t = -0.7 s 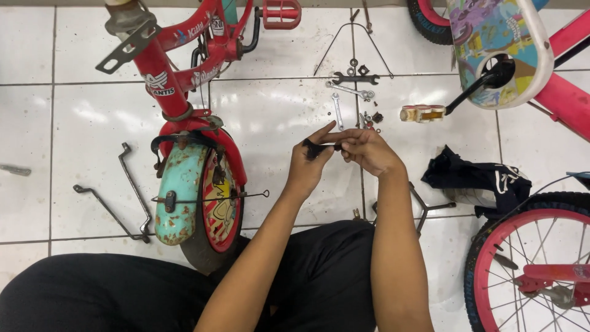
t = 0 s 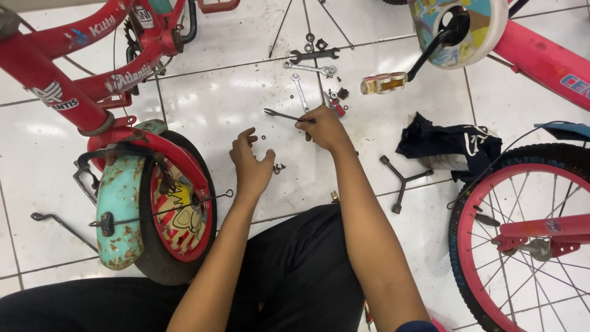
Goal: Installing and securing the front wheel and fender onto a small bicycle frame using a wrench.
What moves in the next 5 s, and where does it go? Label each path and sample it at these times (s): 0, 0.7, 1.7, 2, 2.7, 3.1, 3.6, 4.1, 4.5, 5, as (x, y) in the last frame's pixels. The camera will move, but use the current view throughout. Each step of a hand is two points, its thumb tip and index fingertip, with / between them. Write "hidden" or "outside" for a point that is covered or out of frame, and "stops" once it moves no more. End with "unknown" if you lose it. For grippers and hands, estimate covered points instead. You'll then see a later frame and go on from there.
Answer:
dark double open-ended wrench: (314, 54) (314, 54) (314, 103) (312, 107) (288, 188) (255, 227) (241, 266) (259, 259) (245, 247) (261, 228)
left hand: (270, 153)/(253, 130) (279, 174)/(284, 156) (276, 190)/(279, 169) (271, 188)/(274, 168) (251, 182)/(259, 159) (201, 225)/(198, 198) (181, 280)/(160, 225) (198, 287)/(181, 239) (171, 266)/(160, 218) (192, 254)/(172, 211)
right hand: (301, 126)/(298, 123) (317, 65)/(314, 53) (315, 105)/(307, 93) (312, 111)/(308, 107) (296, 196)/(299, 178) (289, 237)/(298, 218) (299, 249)/(291, 263) (313, 233)/(317, 263) (281, 248)/(307, 249) (311, 239)/(326, 196)

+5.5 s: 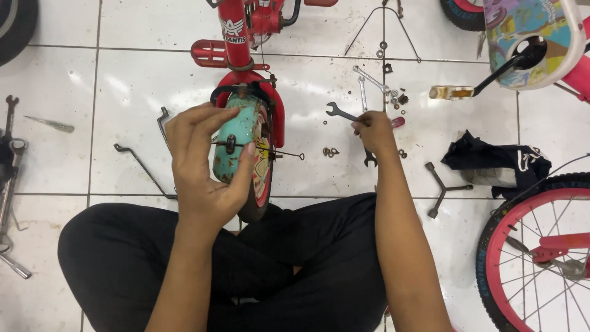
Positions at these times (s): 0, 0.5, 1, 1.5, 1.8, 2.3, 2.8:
dark double open-ended wrench: (367, 146) (360, 153) (352, 160) stops
left hand: (249, 147)/(236, 111) (254, 156)/(219, 111) (273, 183)/(193, 137) (258, 165)/(185, 132) (252, 172)/(221, 130) (256, 170)/(210, 141) (260, 173)/(228, 136)
right hand: (357, 126)/(356, 124) (323, 138)/(322, 128) (284, 166)/(283, 153) (279, 169)/(277, 158) (284, 168)/(277, 157) (283, 167)/(281, 149) (272, 185)/(284, 149)

